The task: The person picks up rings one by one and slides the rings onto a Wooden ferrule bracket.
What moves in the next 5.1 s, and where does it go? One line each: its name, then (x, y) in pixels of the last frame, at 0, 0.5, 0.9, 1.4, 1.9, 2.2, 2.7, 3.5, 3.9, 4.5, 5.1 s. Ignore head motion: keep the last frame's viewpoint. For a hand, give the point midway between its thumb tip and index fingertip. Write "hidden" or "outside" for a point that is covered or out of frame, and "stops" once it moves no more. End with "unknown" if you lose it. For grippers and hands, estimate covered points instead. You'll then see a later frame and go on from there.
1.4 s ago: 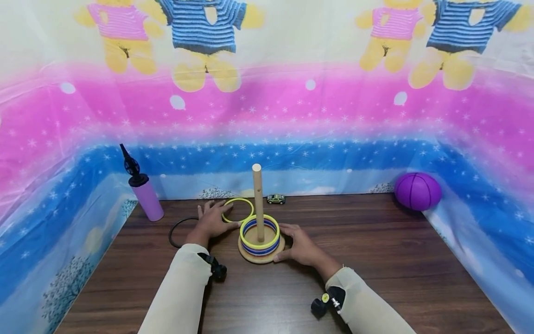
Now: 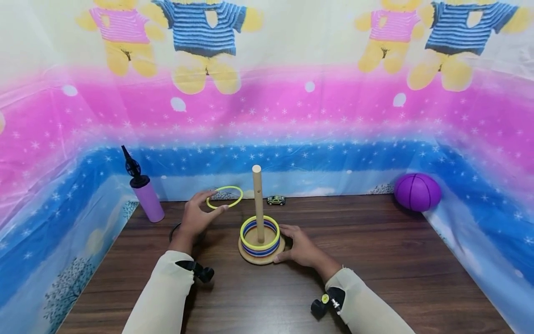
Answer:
yellow plastic ring: (224, 197) (221, 186) (222, 179) (226, 166) (238, 167) (246, 176) (251, 198) (260, 225) (259, 228) stops
left hand: (220, 198) (216, 187) (217, 179) (219, 167) (230, 171) (237, 180) (243, 200) (251, 224) (250, 228) stops

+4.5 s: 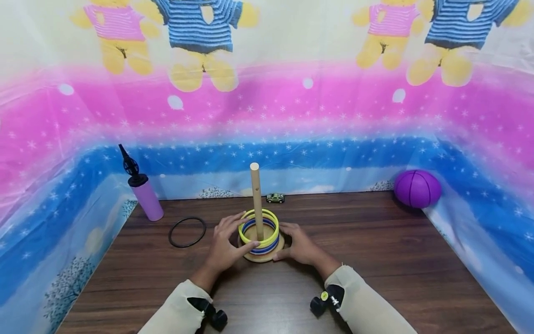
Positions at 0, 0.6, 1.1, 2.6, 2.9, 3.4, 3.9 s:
left hand: (250, 227) (251, 227) (250, 228) (213, 214) (202, 214) (192, 221) (194, 225)

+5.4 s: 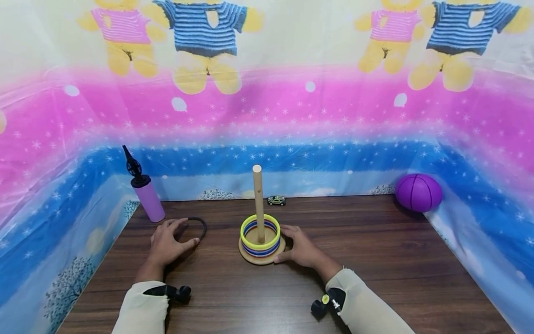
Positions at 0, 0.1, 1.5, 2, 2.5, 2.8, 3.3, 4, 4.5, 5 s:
black plastic ring: (189, 232) (189, 231) (202, 204) (207, 181) (214, 164) (222, 158) (240, 161) (250, 183) (252, 195) (253, 210)
left hand: (191, 226) (191, 226) (205, 199) (209, 178) (216, 164) (224, 160) (241, 163) (249, 183) (251, 195) (251, 208)

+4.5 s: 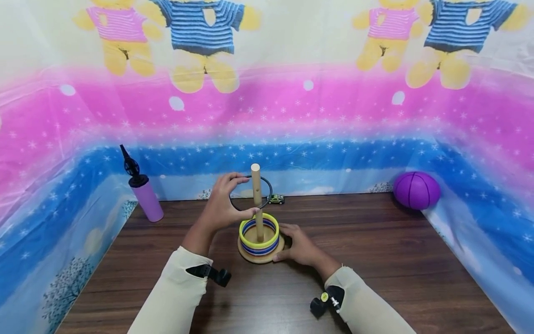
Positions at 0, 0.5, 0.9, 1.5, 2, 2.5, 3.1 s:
black plastic ring: (250, 194) (251, 209) (253, 216) (258, 224) (259, 227) stops
left hand: (250, 194) (250, 208) (252, 214) (256, 220) stops

